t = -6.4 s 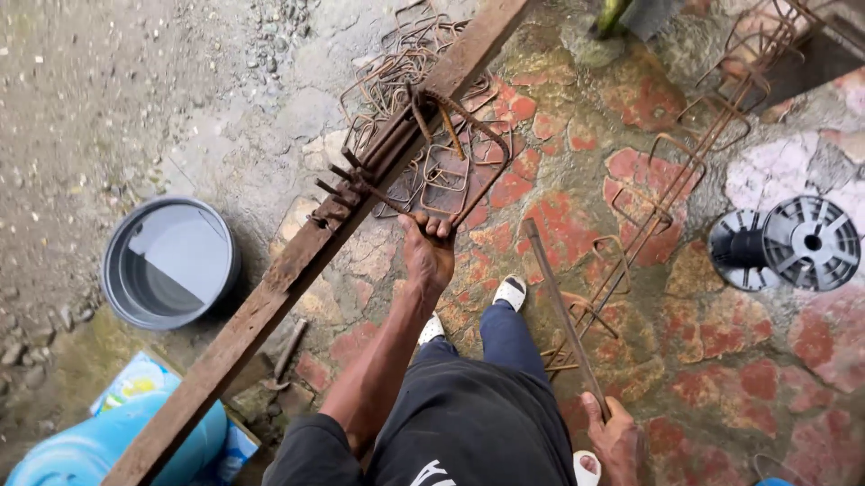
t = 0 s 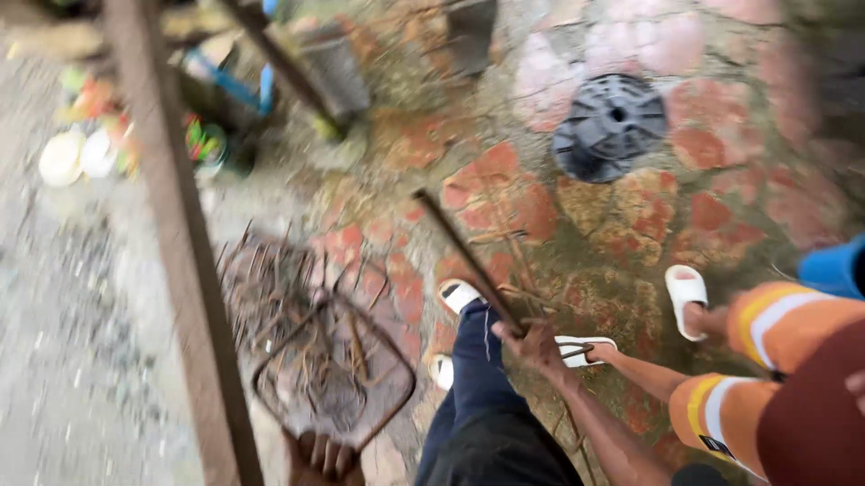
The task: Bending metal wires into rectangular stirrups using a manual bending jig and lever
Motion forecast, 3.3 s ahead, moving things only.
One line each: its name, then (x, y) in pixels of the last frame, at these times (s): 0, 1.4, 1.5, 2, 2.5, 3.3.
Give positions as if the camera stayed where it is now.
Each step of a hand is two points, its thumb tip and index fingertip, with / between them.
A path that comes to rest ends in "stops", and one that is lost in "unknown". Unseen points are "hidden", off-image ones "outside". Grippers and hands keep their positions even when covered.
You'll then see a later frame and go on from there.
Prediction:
metal pipe lever: (484, 283) (493, 213) (482, 214) (425, 245) (386, 389) outside
rectangular rebar stirrup: (334, 374) (364, 351) (364, 351) (364, 351) (364, 351) hidden
left hand: (282, 430)/(304, 460) (326, 403)/(329, 413) (359, 423)/(361, 430) outside outside outside
right hand: (500, 329)/(504, 324) (507, 218)/(522, 221) (490, 218)/(506, 220) (443, 249)/(455, 237) (419, 366)/(427, 339) outside

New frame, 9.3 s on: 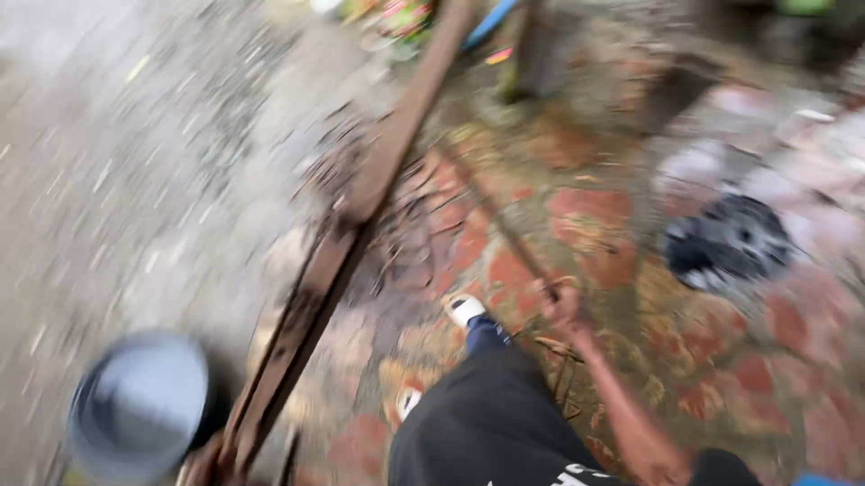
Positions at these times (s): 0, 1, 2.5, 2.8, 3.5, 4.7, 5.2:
metal pipe lever: (520, 250) (490, 258) hidden hidden (420, 243) (495, 150) (493, 108)
straight rebar rod: hidden (188, 482) (257, 405) (256, 400) (250, 395) (255, 373) (254, 369)
right hand: (532, 284)/(542, 305) (501, 272)/(513, 273) unknown

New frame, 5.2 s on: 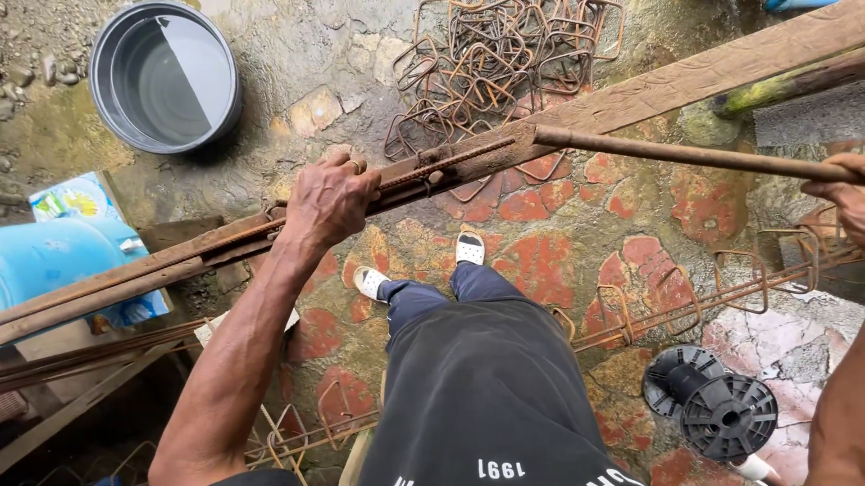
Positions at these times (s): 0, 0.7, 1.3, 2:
metal pipe lever: (703, 155) (676, 106) (636, 96) (633, 101)
straight rebar rod: (254, 229) (247, 233) (240, 235) (235, 237)
right hand: (803, 181)/(814, 181) (802, 82)/(786, 81) (723, 71)/(729, 46) (720, 71)/(731, 57)

